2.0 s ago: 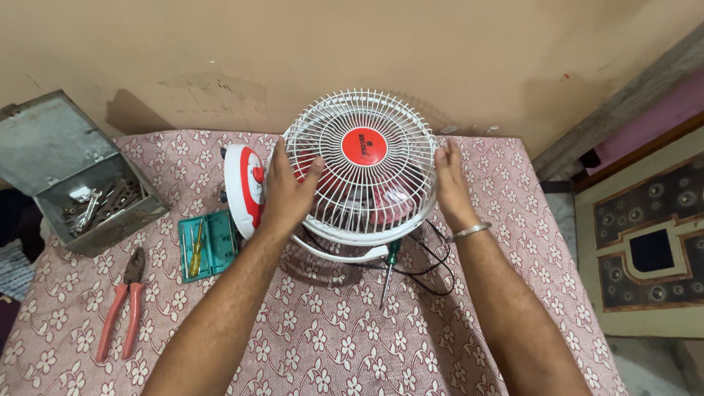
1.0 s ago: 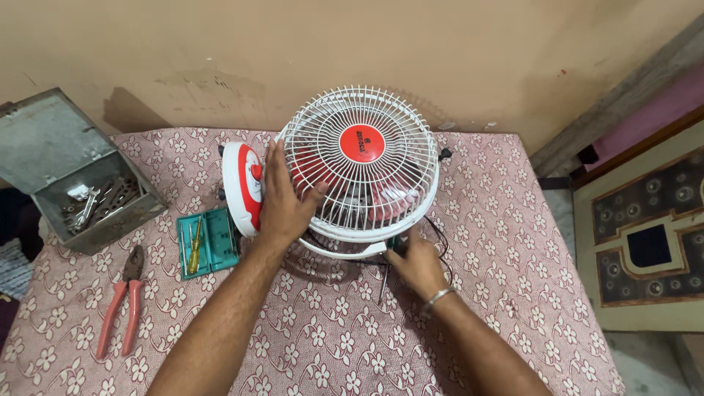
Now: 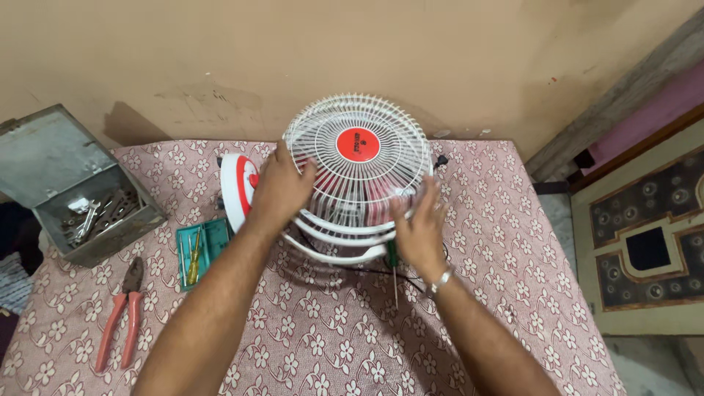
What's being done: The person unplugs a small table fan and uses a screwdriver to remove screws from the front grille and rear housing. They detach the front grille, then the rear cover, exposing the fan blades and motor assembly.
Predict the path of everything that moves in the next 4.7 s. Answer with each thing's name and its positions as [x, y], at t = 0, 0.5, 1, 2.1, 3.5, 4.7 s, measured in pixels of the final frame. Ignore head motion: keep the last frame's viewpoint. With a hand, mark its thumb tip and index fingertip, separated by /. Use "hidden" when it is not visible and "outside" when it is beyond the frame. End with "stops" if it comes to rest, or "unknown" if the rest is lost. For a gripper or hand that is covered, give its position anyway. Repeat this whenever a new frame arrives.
white front grille with red badge: [357, 153] [357, 150] [358, 128] [375, 103] [357, 158] [366, 105]
left hand: [312, 162]/[279, 139] [311, 155]/[276, 135] [321, 159]/[277, 124] [297, 159]/[287, 142] [270, 167]/[269, 154] [240, 96]/[256, 62]
right hand: [394, 197]/[427, 173] [389, 200]/[421, 179] [419, 162]/[427, 160] [497, 133]/[452, 121] [452, 147]/[441, 126] [492, 157]/[474, 119]

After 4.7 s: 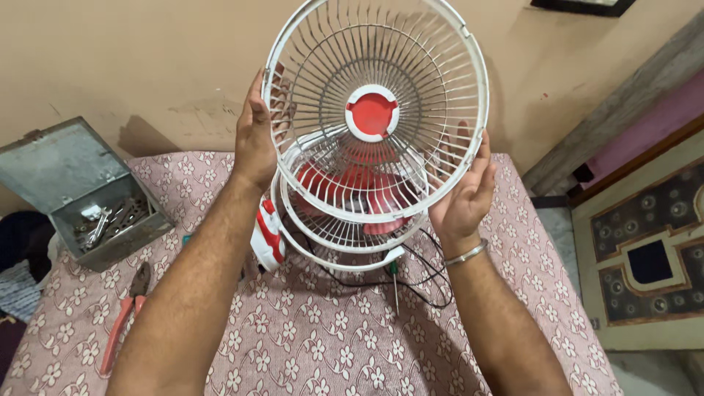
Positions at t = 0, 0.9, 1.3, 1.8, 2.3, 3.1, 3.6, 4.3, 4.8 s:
white and red table fan body: [348, 207] [348, 207] [348, 207] [348, 207] [348, 207] [348, 207] [348, 207] [329, 211] [324, 229]
white front grille with red badge: [374, 111] [377, 134] [372, 210] [369, 235] [367, 251] [430, 279] [470, 280] [484, 279] [485, 277]
left hand: [252, 101]/[266, 68] [269, 155]/[272, 127] [260, 227]/[278, 196] [261, 261]/[272, 224] [275, 266]/[273, 241] [424, 366]/[438, 346] [352, 295]/[347, 281] [295, 261]/[306, 256] [280, 277]/[288, 271]
right hand: [498, 164]/[480, 126] [515, 157]/[485, 119] [507, 216]/[469, 182] [500, 247]/[468, 217] [488, 260]/[461, 231] [497, 289]/[467, 245] [564, 282]/[534, 260] [571, 306]/[544, 287] [548, 280]/[544, 276]

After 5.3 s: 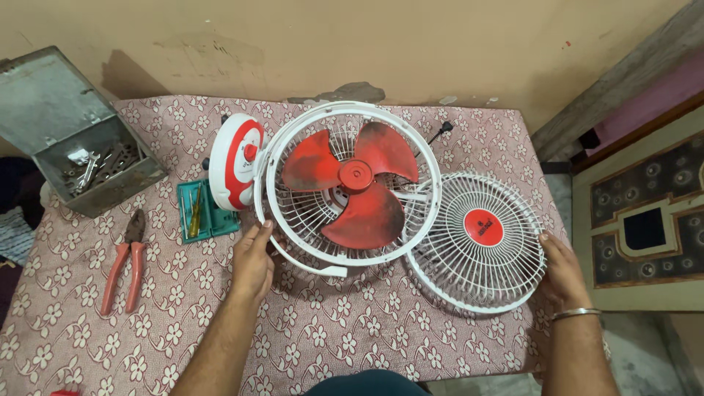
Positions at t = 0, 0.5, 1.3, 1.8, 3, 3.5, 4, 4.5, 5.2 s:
white and red table fan body: [331, 184] [334, 183] [328, 182] [324, 199] [332, 199] stops
white front grille with red badge: [479, 239] [524, 197] [489, 168] [484, 167] stops
green-handled screwdriver: hidden hidden hidden hidden hidden hidden hidden [431, 256] [453, 213]
left hand: [267, 223]/[277, 217] [266, 221]/[276, 219] [261, 226]/[272, 225] [249, 237]/[262, 239] [263, 241]/[278, 236] [265, 239]/[278, 235] [263, 238]/[274, 232] [261, 239]/[275, 231] [264, 238]/[269, 230]
right hand: [543, 237]/[541, 231] [582, 223]/[566, 219] [534, 193]/[540, 205] [524, 194]/[531, 209] [436, 188]/[435, 173] [462, 183]/[449, 180] [398, 227]/[395, 213] [432, 216]/[429, 209] [444, 210]/[443, 214]

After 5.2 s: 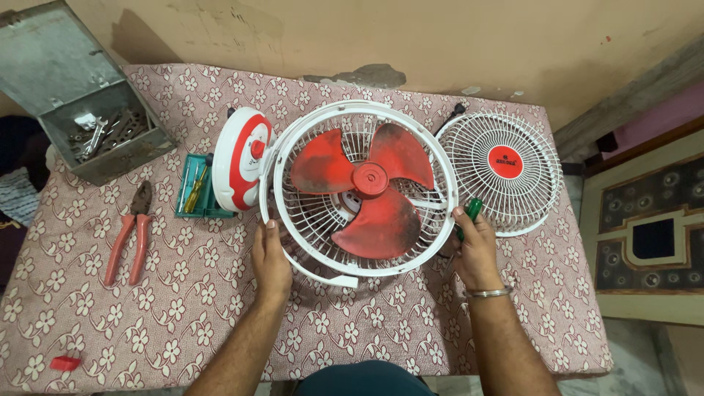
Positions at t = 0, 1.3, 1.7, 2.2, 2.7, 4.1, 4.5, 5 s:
white and red table fan body: [344, 188] [345, 188] [344, 187] [345, 188] [344, 188] [349, 163] [356, 149] [353, 133]
green-handled screwdriver: [469, 217] [474, 216] [473, 213] [487, 215] [444, 230] [482, 234] [471, 225] [414, 193]
left hand: [269, 224]/[274, 216] [268, 214]/[283, 215] [267, 213]/[282, 212] [265, 219]/[264, 208] [341, 290]/[322, 249] [365, 190]/[337, 144] [362, 146]/[325, 109] [360, 99]/[321, 75]
right hand: [456, 211]/[454, 215] [460, 210]/[458, 212] [462, 208]/[455, 214] [468, 206]/[467, 206] [419, 235]/[423, 223] [493, 215]/[482, 211] [450, 212]/[449, 219] [366, 195]/[413, 172]

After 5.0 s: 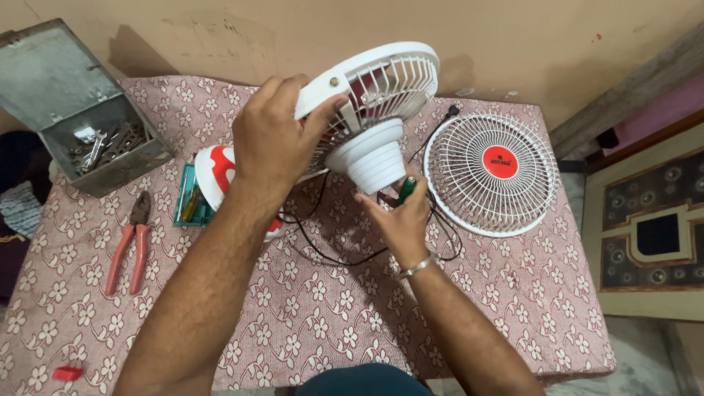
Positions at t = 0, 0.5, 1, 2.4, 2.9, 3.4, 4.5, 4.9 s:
green-handled screwdriver: [405, 194] [402, 194] [412, 187] [302, 305] [373, 229] [262, 289] [338, 241] [325, 268]
black power cord with plug: [368, 257] [368, 257] [368, 257] [327, 253] [338, 267] [275, 332] [303, 293] [295, 299]
left hand: [342, 103]/[305, 82] [343, 102]/[306, 81] [350, 103]/[312, 81] [343, 84]/[305, 69] [345, 86]/[306, 67] [348, 88]/[310, 69] stops
right hand: [358, 197]/[403, 174] [361, 191]/[404, 170] [390, 172]/[404, 178] [308, 294]/[309, 290] [374, 233]/[382, 228] [259, 305]/[259, 287] [341, 249]/[339, 230] [335, 274]/[336, 264]

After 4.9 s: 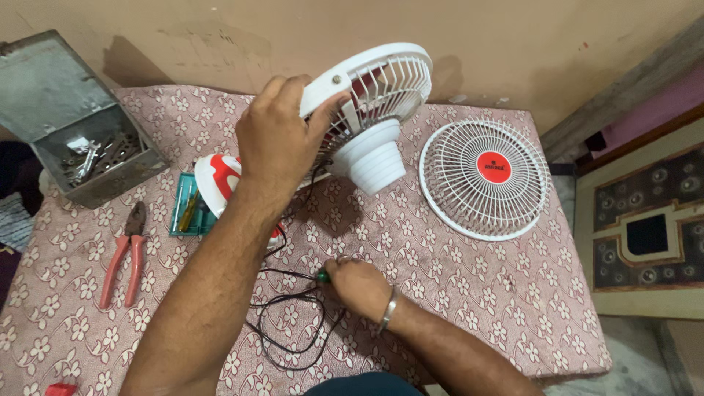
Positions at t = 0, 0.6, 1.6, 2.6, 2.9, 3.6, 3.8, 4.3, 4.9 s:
white and red table fan body: [342, 135] [345, 140] [353, 158] [350, 187] [351, 183] [348, 184] [347, 184] [344, 195] [337, 211]
white front grille with red badge: [487, 177] [487, 177] [487, 177] [487, 177] [487, 177] [493, 156] stops
green-handled screwdriver: [322, 276] [270, 301] [412, 221] [426, 225] [461, 214] [450, 190] [442, 201] [436, 208] [429, 236]
black power cord with plug: [294, 308] [240, 359] stops
left hand: [346, 102]/[308, 84] [350, 100]/[313, 80] [370, 128]/[333, 99] [344, 87]/[323, 111] [342, 89]/[323, 100] [335, 92]/[319, 105] [328, 93]/[317, 101] [337, 117]/[306, 115] [378, 160]/[368, 154]
right hand: [333, 282]/[333, 272] [267, 313]/[258, 302] [420, 190]/[396, 204] [389, 234]/[411, 204] [438, 211]/[453, 199] [444, 191]/[450, 179] [428, 194]/[433, 200] [415, 210]/[422, 219] [409, 241]/[419, 250]

